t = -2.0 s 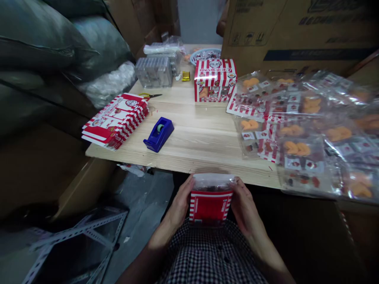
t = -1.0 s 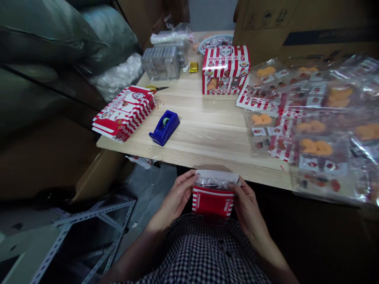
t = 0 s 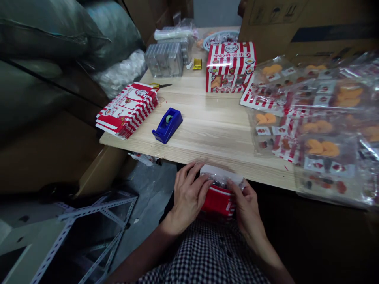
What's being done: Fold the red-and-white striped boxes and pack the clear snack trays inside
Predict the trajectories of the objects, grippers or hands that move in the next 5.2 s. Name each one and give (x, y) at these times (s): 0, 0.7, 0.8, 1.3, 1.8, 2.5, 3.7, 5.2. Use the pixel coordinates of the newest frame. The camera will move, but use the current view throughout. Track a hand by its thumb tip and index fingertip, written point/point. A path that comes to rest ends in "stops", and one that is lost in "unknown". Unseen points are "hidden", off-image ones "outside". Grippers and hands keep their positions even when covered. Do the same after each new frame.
red-and-white striped box: (217, 200) (212, 198) (212, 198) (214, 195) (216, 197) (214, 199) (215, 214) (216, 217)
left hand: (211, 184)/(215, 177) (204, 175)/(206, 168) (206, 177)/(207, 170) (207, 175)/(210, 169) (211, 179)/(217, 171) (205, 180)/(214, 176) (207, 180)/(213, 174) (212, 180)/(217, 179)
right hand: (231, 180)/(230, 173) (225, 181)/(225, 175) (224, 181)/(225, 175) (241, 176)/(228, 172) (232, 180)/(230, 175) (229, 180)/(226, 181) (229, 184)/(225, 180) (225, 182)/(222, 181)

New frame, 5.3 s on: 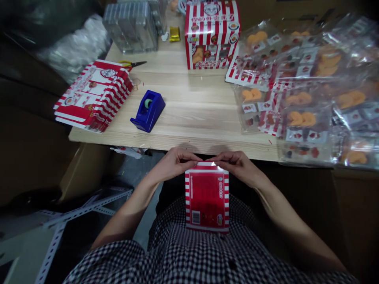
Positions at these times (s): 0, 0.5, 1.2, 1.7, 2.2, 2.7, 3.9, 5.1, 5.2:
left hand: (199, 164)/(205, 162) (194, 178)/(206, 167) (197, 170)/(206, 163) (198, 170)/(204, 164) (198, 169)/(204, 164) (203, 162)/(207, 162) (205, 164)/(208, 168) (200, 164)/(204, 155) (199, 163)/(205, 159)
right hand: (216, 163)/(209, 161) (225, 177)/(214, 166) (225, 168)/(220, 164) (230, 174)/(227, 168) (229, 171)/(227, 168) (232, 164)/(229, 161) (230, 175)/(228, 169) (236, 169)/(225, 162) (234, 168)/(224, 161)

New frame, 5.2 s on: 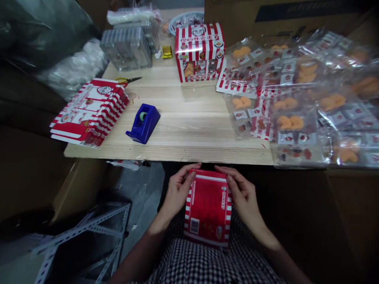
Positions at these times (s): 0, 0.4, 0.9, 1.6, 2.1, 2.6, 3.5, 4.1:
red-and-white striped box: (208, 207) (207, 208) (212, 213) (203, 183) (202, 184) (200, 184) (196, 180) (218, 185)
left hand: (195, 173)/(200, 168) (190, 174)/(193, 170) (196, 175)/(198, 172) (156, 149)/(140, 135) (136, 128)/(132, 133) (131, 139)/(132, 144) (193, 175)/(179, 158) (207, 188)/(208, 177)
right hand: (229, 176)/(219, 170) (230, 179)/(223, 170) (229, 186)/(229, 183) (217, 170)/(210, 162) (219, 175)/(212, 167) (217, 174)/(212, 166) (207, 185)/(197, 174) (241, 185)/(240, 166)

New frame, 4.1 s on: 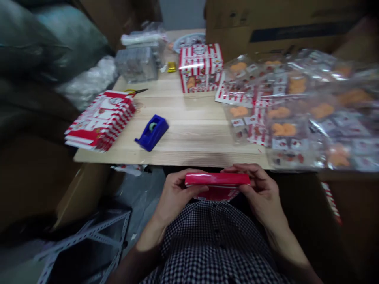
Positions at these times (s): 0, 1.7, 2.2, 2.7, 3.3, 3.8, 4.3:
red-and-white striped box: (98, 115) (98, 115) (97, 113) (97, 116) (194, 124) (213, 153) (206, 159)
left hand: (207, 188)/(208, 178) (209, 163)/(215, 150) (103, 132)/(99, 135) (85, 135)/(89, 133) (149, 149)/(156, 143) (213, 163)/(198, 138) (200, 155)/(198, 150)

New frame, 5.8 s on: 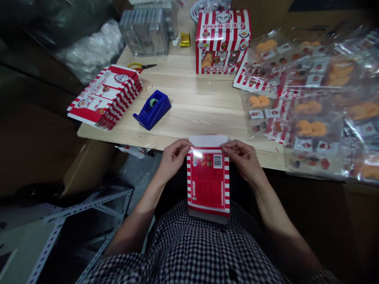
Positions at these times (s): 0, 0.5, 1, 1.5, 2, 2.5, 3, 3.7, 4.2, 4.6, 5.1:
red-and-white striped box: (208, 180) (210, 188) (209, 188) (209, 190) (212, 193) (212, 192) (211, 194) (211, 199) (212, 200) (207, 204) (207, 199)
left hand: (191, 146)/(195, 148) (197, 161)/(197, 161) (198, 159)/(201, 151) (196, 160)/(200, 158) (201, 160)/(206, 155) (202, 158)/(207, 156) (202, 161)/(209, 158) (198, 178)/(211, 163) (206, 176)/(209, 176) (220, 177)/(224, 184) (212, 166)/(216, 181)
right hand: (224, 149)/(224, 149) (226, 161)/(225, 161) (225, 160)/(221, 153) (226, 162)/(222, 161) (218, 161)/(210, 154) (222, 160)/(215, 154) (218, 163)/(212, 158) (227, 171)/(217, 163) (228, 184)/(220, 180) (224, 191)/(217, 189) (227, 186)/(220, 184)

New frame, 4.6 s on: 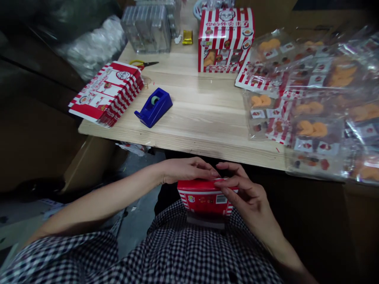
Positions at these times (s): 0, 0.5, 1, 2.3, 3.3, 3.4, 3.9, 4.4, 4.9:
red-and-white striped box: (207, 201) (207, 197) (210, 185) (209, 184) (213, 167) (215, 167) (217, 167) (228, 163) (212, 135)
left hand: (220, 176)/(224, 183) (213, 165)/(216, 180) (192, 163)/(204, 154) (137, 115)/(140, 117) (207, 164)/(188, 142) (209, 163)/(192, 142) (216, 156)/(197, 134) (215, 153)/(209, 139) (207, 119)/(206, 122)
right hand: (224, 189)/(217, 187) (227, 184)/(220, 182) (227, 164)/(221, 160) (227, 163)/(224, 156) (224, 178)/(222, 167) (224, 177)/(223, 159) (232, 171)/(223, 154) (267, 147)/(263, 137) (244, 138)/(241, 132)

